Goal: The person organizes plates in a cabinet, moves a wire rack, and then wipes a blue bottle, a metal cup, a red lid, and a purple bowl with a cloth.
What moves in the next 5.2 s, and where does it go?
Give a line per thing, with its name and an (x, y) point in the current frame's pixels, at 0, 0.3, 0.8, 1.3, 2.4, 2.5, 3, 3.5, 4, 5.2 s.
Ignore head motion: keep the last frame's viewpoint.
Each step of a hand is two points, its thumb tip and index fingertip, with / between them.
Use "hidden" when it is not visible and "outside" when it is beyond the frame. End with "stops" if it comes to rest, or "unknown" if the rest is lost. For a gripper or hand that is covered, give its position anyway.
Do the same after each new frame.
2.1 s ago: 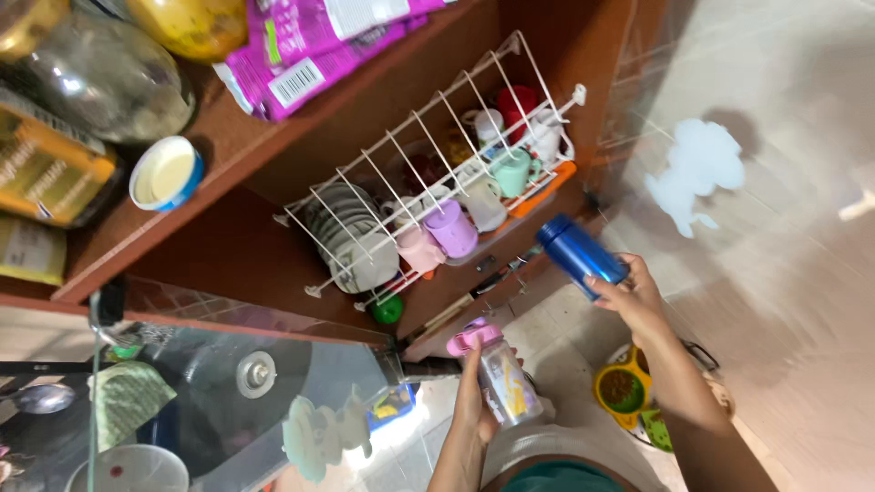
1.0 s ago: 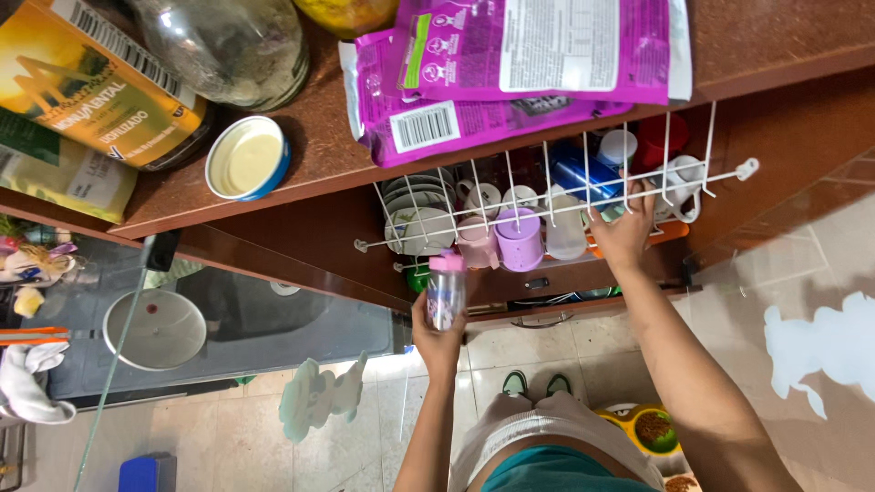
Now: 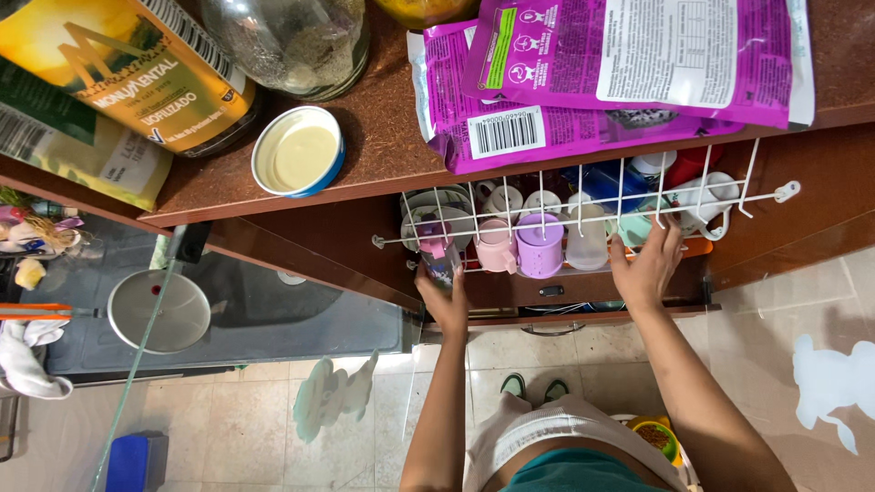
clear bottle with pink lid: (439, 257) (449, 240) (455, 240) (455, 244) hidden hidden hidden hidden hidden hidden
left hand: (458, 269)/(422, 262) (466, 261)/(431, 249) (479, 264)/(435, 263) (492, 364)/(483, 352) outside outside outside outside outside outside
right hand: (616, 237)/(649, 209) (620, 265)/(650, 232) (612, 283)/(637, 252) (530, 335)/(527, 326) outside outside (145, 428)/(169, 455) (28, 412)/(45, 420) outside unknown

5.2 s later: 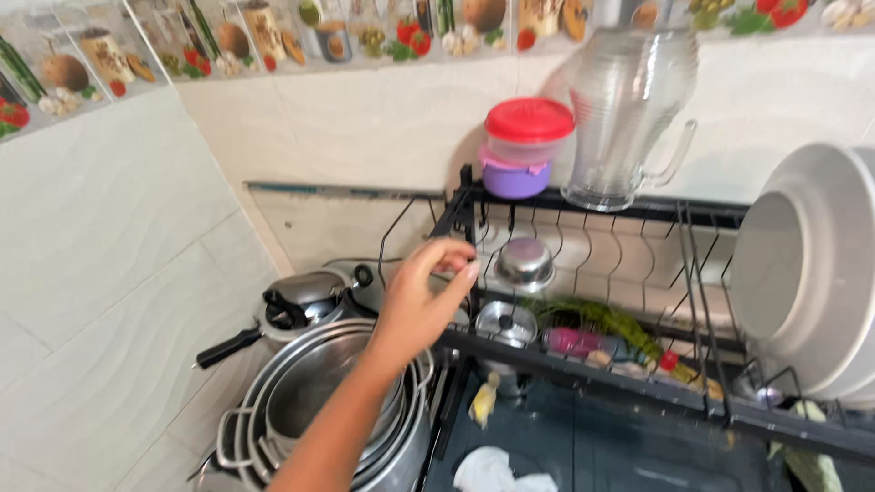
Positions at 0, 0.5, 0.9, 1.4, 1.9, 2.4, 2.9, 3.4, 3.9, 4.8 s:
small steel cup: (525, 262) (528, 257) (513, 237) (424, 488) outside outside outside outside outside outside
white cloth: (495, 474) (495, 474) (499, 487) outside outside outside outside outside outside outside
left hand: (476, 274)/(472, 259) (536, 288)/(526, 234) (528, 268)/(505, 203) outside/(414, 443) outside outside outside outside outside outside

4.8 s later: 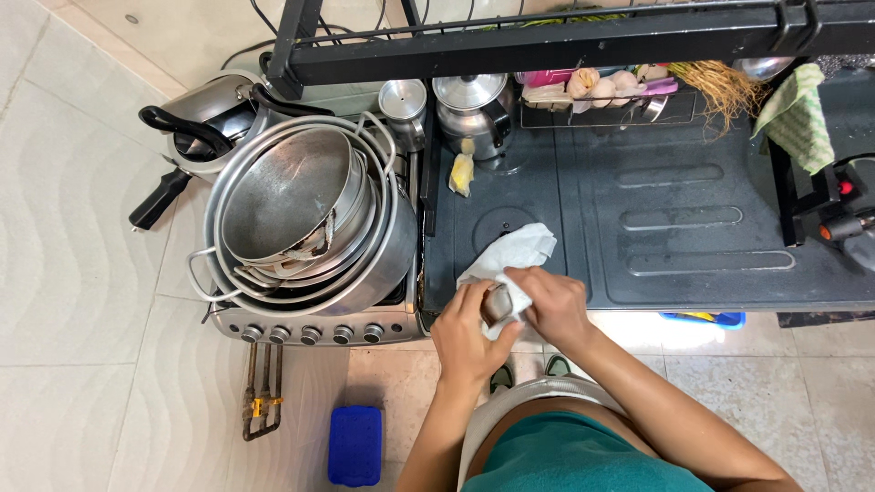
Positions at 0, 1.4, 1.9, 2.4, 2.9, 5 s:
small steel cup: (498, 303) (530, 261) (574, 268) (628, 250) (633, 247) hidden
white cloth: (509, 268) (534, 275) (560, 303) (574, 323) (568, 321) hidden
left hand: (527, 327)/(495, 291) (515, 283)/(506, 244) (567, 305)/(572, 239) (634, 276)/(612, 235) (623, 270)/(597, 219) outside
right hand: (515, 289)/(508, 280) (527, 263)/(532, 286) (589, 267)/(584, 288) (670, 312)/(636, 323) (656, 314)/(625, 320) unknown

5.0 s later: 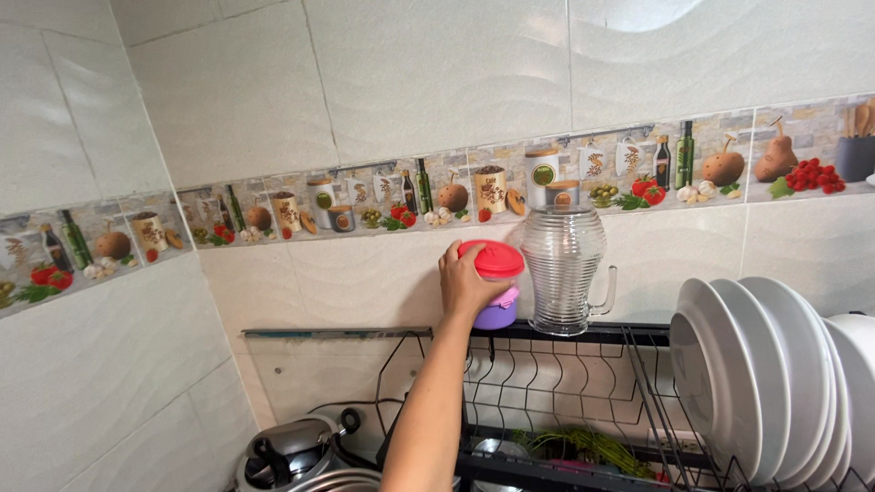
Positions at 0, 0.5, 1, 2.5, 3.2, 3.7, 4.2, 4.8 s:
clear container with red lid: (492, 267) (437, 327) outside outside outside outside outside outside
left hand: (511, 285)/(483, 245) (451, 361)/(425, 294) outside outside outside outside outside outside

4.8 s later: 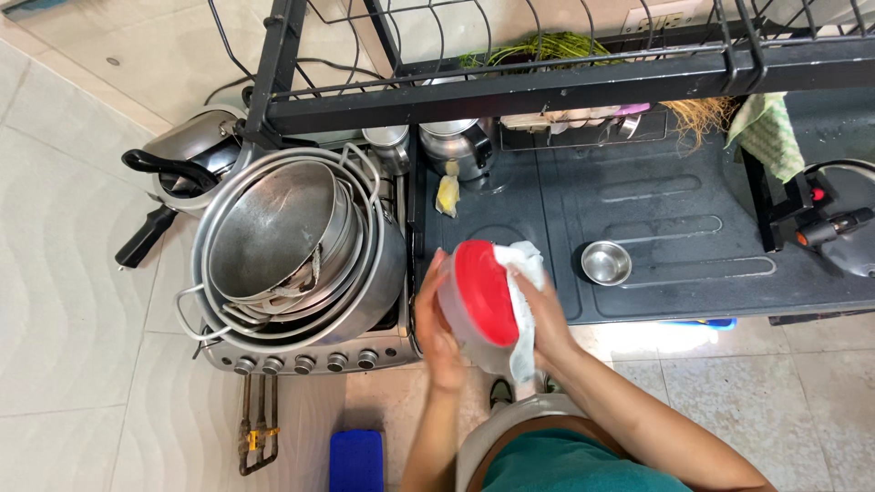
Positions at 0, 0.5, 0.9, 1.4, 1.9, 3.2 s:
white cloth: (522, 298) (494, 311) (517, 298) (512, 308) (503, 305) (587, 351)
clear container with red lid: (479, 297) (446, 324) (467, 325) (465, 319) (465, 349) (668, 294)
left hand: (438, 332)/(443, 273) (459, 311)/(444, 288) (467, 317)/(457, 307) (447, 331)/(435, 314) (462, 338)/(442, 310) (661, 287)/(636, 268)
right hand: (500, 269)/(498, 258) (480, 312)/(474, 278) (512, 289)/(515, 265) (500, 290)/(508, 282) (481, 312)/(493, 291) (683, 341)/(699, 338)

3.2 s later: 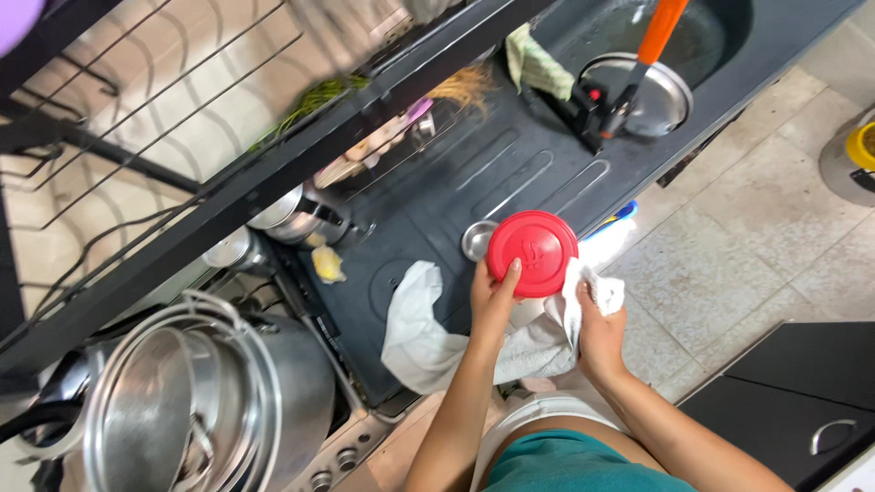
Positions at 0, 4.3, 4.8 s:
white cloth: (506, 342) (447, 310) (363, 451)
purple bowl with pink cartoon lid: (14, 19) outside (365, 403)
left hand: (520, 256)/(499, 247) outside (399, 456)/(322, 393)
right hand: (567, 286)/(579, 273) (466, 267)/(466, 237) outside/(315, 425)

